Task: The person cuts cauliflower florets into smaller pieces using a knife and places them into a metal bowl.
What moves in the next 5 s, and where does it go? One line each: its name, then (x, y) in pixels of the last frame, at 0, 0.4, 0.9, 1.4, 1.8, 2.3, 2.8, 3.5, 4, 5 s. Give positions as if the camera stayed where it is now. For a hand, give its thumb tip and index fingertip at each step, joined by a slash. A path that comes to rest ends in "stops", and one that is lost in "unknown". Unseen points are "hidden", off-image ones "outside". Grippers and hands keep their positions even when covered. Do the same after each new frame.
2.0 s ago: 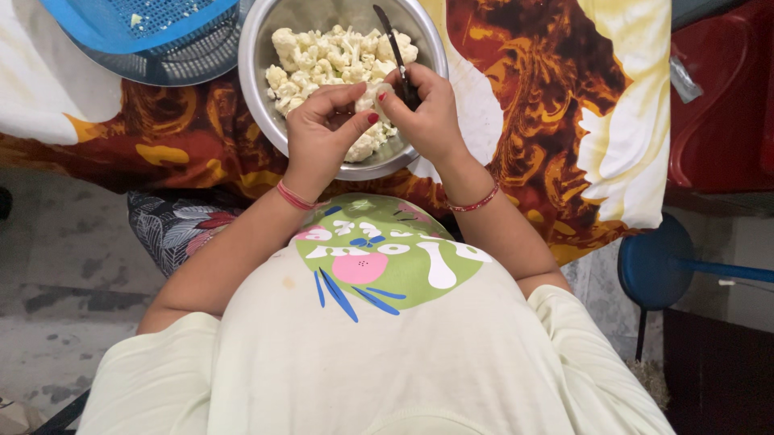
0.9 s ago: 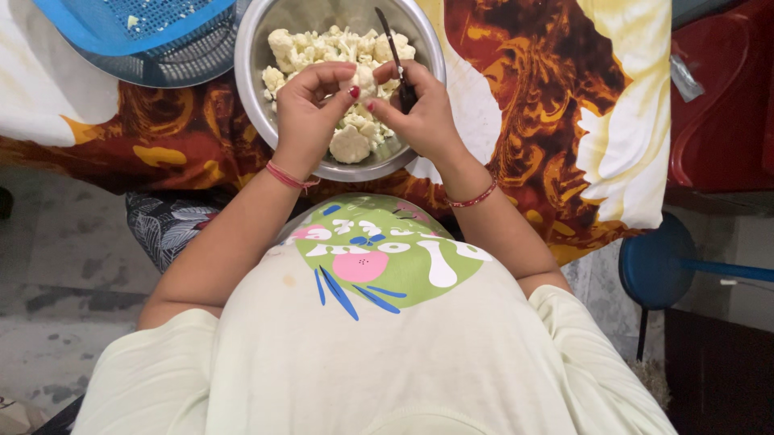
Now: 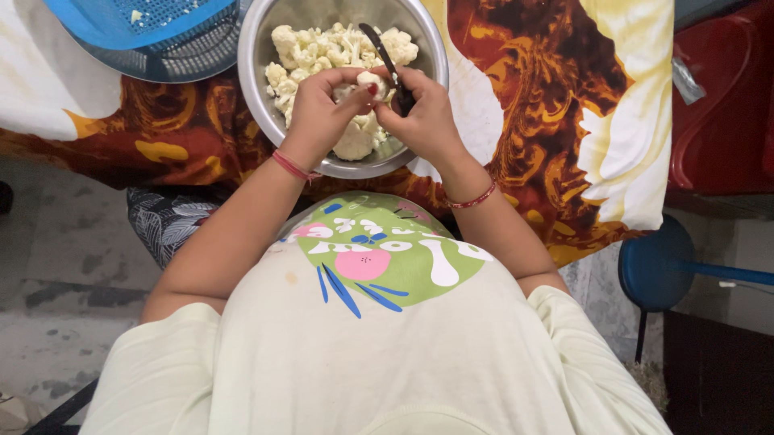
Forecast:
black-handled knife: (392, 73) (412, 79) (422, 73) (420, 75) (388, 77) (389, 76) (380, 82) (379, 86) (377, 81) (386, 78)
large round cauliflower floret: (353, 141) (353, 141) (353, 141) (348, 124) (343, 83) (350, 83) (363, 93) (356, 89) (361, 95) (361, 85)
left hand: (375, 93)/(374, 77) (358, 77)/(373, 80) (343, 84)/(337, 43) (354, 146)/(332, 124) (310, 72)/(338, 49) (344, 97)/(341, 52) (360, 112)/(357, 65) (349, 98)/(346, 50) (351, 111)/(356, 67) (349, 100)/(356, 61)
right hand: (378, 106)/(376, 74) (393, 100)/(382, 75) (404, 87)/(403, 51) (406, 87)/(403, 56) (376, 106)/(378, 83) (364, 114)/(383, 90) (364, 121)/(380, 98) (361, 114)/(378, 106) (357, 122)/(389, 106) (356, 115)/(393, 107)

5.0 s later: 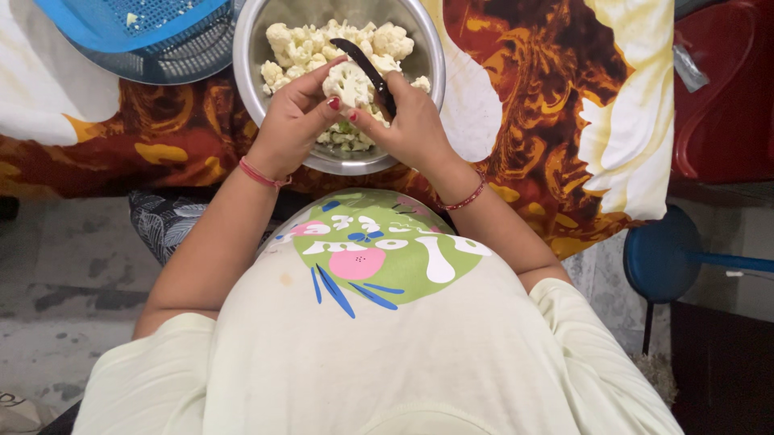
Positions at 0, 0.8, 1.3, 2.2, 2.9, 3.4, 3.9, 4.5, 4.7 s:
black-handled knife: (376, 79) (361, 97) (373, 74) (353, 73) (395, 74) (388, 77) (368, 82) (369, 78) (366, 76)
medium cauliflower floret: hidden hidden hidden hidden hidden hidden (292, 96) (294, 91) (303, 72)
left hand: (339, 102)/(346, 62) (346, 86)/(338, 99) (333, 89)/(339, 53) (342, 101)/(350, 79) (300, 78)/(305, 52) (307, 131)/(284, 65) (299, 104)/(285, 82) (287, 110)/(292, 72) (305, 87)/(304, 49)
right hand: (348, 117)/(386, 107) (348, 107)/(376, 121) (350, 116)/(383, 104) (348, 105)/(375, 107) (404, 67)/(392, 97) (398, 71)/(384, 94) (356, 109)/(366, 100) (354, 106)/(364, 94) (351, 114)/(364, 90)

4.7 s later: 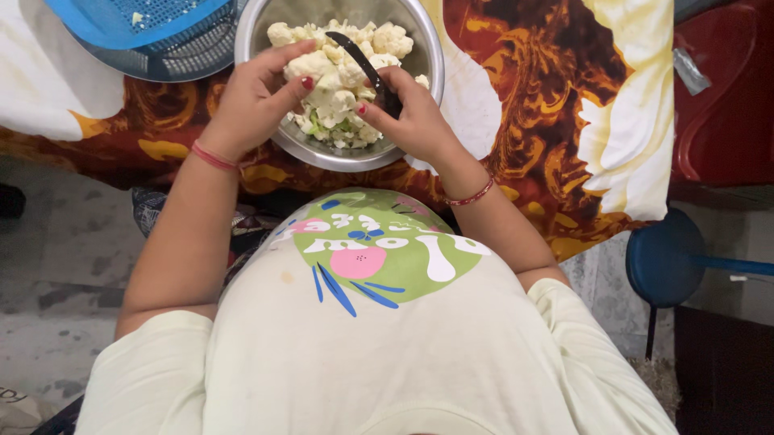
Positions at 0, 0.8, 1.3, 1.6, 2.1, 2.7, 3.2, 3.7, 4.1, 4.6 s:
black-handled knife: (373, 75) (395, 71) (413, 57) (382, 60) (372, 66) (360, 80) (373, 89) (378, 73) (371, 83) (385, 81)
medium cauliflower floret: (310, 70) (345, 74) (339, 76) (339, 74) (353, 82) (353, 74) (347, 84) (355, 83) (362, 70) (366, 69)
left hand: (312, 85)/(311, 47) (347, 96)/(344, 48) (345, 94)/(340, 47) (336, 87)/(337, 43) (339, 87)/(350, 58) (343, 81)/(347, 56) (339, 91)/(336, 50) (347, 92)/(351, 61) (340, 72)/(348, 54) (342, 74)/(343, 49)
right hand: (357, 112)/(370, 89) (363, 101)/(373, 70) (390, 63)/(387, 62) (360, 97)/(379, 65) (350, 105)/(384, 89) (352, 97)/(382, 110) (380, 85)/(382, 130) (351, 113)/(385, 95) (353, 96)/(383, 106) (360, 95)/(377, 86)

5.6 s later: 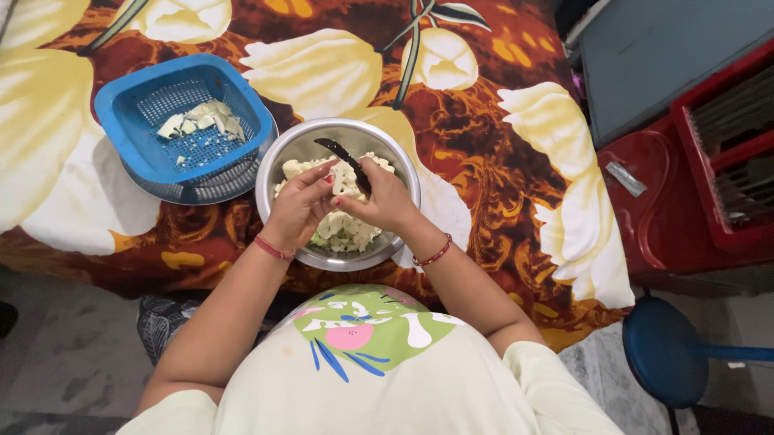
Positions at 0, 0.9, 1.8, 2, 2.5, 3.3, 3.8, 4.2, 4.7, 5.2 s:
black-handled knife: (356, 168) (365, 162) (378, 177) (376, 177) (358, 173) (358, 169) (360, 169) (353, 173) (344, 174) (359, 197)
compact cauliflower floret: hidden hidden hidden (315, 192) (340, 187) (341, 181) (340, 179) (342, 184) (340, 170) (331, 167)
left hand: (327, 180)/(337, 161) (307, 154)/(306, 130) (315, 215)/(307, 198) (326, 208)/(317, 194) (340, 200)/(331, 171) (344, 197)/(340, 161) (336, 187)/(334, 165) (336, 178)/(342, 171) (333, 168)/(331, 166) (327, 171)/(327, 156)
right hand: (334, 202)/(357, 176) (376, 167)/(366, 177) (389, 176)/(376, 191) (385, 175)/(373, 190) (342, 206)/(354, 180) (346, 195)/(353, 177) (345, 198)/(357, 181) (338, 203)/(354, 181) (338, 186)/(358, 203) (358, 173)/(355, 204)

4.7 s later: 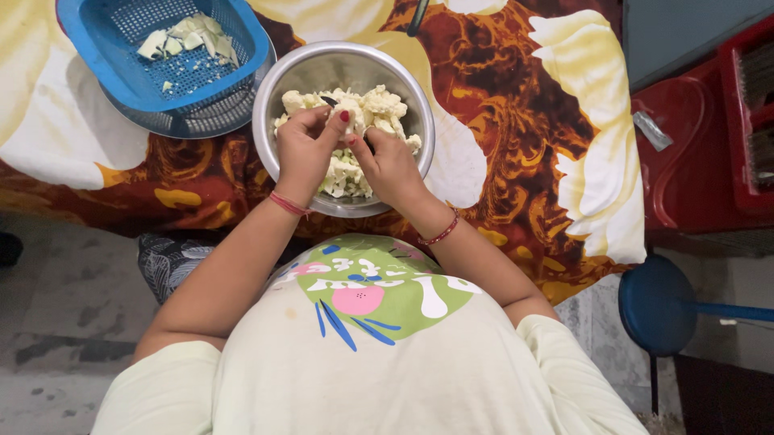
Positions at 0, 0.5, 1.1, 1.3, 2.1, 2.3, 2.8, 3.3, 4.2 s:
black-handled knife: (356, 123) (371, 150) (363, 119) (361, 134) (406, 139) (408, 138) (413, 143) (418, 145) (418, 151)
stemmed cauliflower floret: (293, 101) (293, 101) (293, 101) (293, 101) (293, 101) (293, 101) (315, 110) (315, 99) (288, 102)
left hand: (344, 116)/(341, 114) (336, 118)/(336, 101) (340, 126)/(352, 120) (338, 119)/(349, 114) (334, 143)/(330, 117) (366, 173)/(358, 152) (329, 137)/(330, 117) (314, 91)/(314, 83) (281, 114)/(298, 85)
right hand: (349, 137)/(370, 157) (371, 122)/(366, 158) (345, 151)/(369, 139) (352, 141)/(362, 151) (417, 110)/(393, 135) (422, 110)/(394, 135) (428, 115)/(396, 138) (432, 120)/(400, 141) (431, 124)/(402, 145)

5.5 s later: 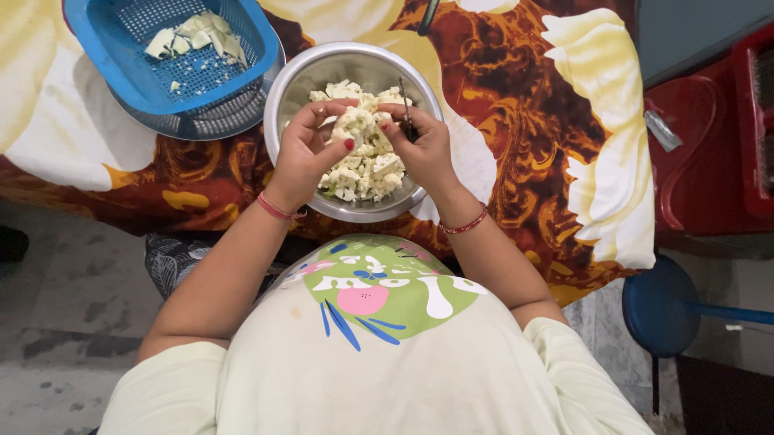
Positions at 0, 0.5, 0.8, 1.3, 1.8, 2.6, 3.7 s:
black-handled knife: (408, 123) (384, 130) (398, 134) (401, 133) (417, 123) (385, 118) (361, 128)
stemmed cauliflower floret: (358, 126) (351, 130) (363, 129) (359, 136) (325, 127) (365, 125) (358, 124)
left hand: (348, 146)/(343, 114) (371, 150)/(348, 105) (359, 153)/(359, 109) (352, 155)/(356, 121) (328, 135)/(332, 104) (352, 136)/(361, 115) (358, 134)/(358, 123)
right hand: (382, 124)/(379, 109) (358, 153)/(368, 137) (373, 142)/(377, 136) (377, 141)/(375, 141) (394, 134)/(380, 119) (375, 134)/(375, 118) (364, 137)/(375, 154)

